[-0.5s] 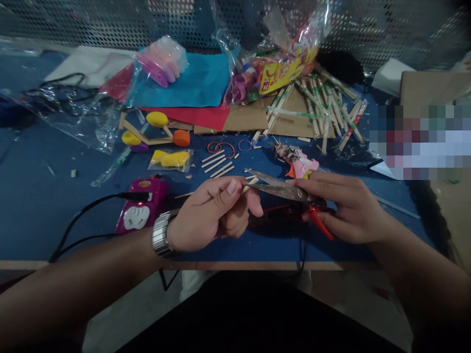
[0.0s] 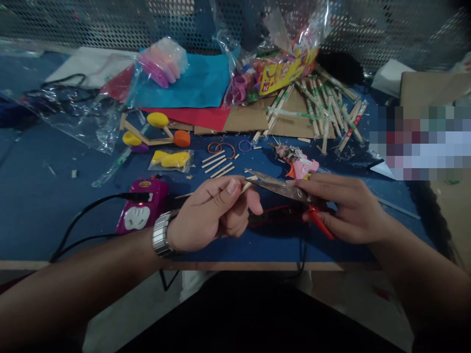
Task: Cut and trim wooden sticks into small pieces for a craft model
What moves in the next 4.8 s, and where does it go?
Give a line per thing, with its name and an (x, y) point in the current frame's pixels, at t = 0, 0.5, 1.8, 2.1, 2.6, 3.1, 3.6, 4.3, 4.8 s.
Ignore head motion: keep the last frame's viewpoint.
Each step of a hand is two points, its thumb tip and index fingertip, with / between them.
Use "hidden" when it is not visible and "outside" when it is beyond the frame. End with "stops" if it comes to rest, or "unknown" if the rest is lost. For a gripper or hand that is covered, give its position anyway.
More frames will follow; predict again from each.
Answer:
red and yellow handled scissors: (297, 193) (297, 193) (294, 185) (294, 185) (294, 187) (295, 188) (317, 148) (332, 141) hidden
short wooden stick: (244, 189) (244, 189) (241, 193) (239, 196) (239, 197) (244, 185) (254, 189) (244, 186) (257, 198)
left hand: (244, 177)/(258, 212) (244, 177)/(257, 212) (247, 176)/(250, 206) (249, 176)/(247, 207) (248, 178)/(247, 206) (246, 178)/(249, 204) (255, 186)/(269, 171) (254, 179)/(255, 186) (260, 192)/(260, 193)
right hand: (305, 214)/(288, 184) (307, 211)/(287, 183) (309, 198)/(288, 176) (309, 197)/(288, 176) (305, 203)/(287, 179) (304, 204)/(287, 178) (322, 166)/(323, 143) (336, 152)/(340, 135) (305, 163)/(302, 156)

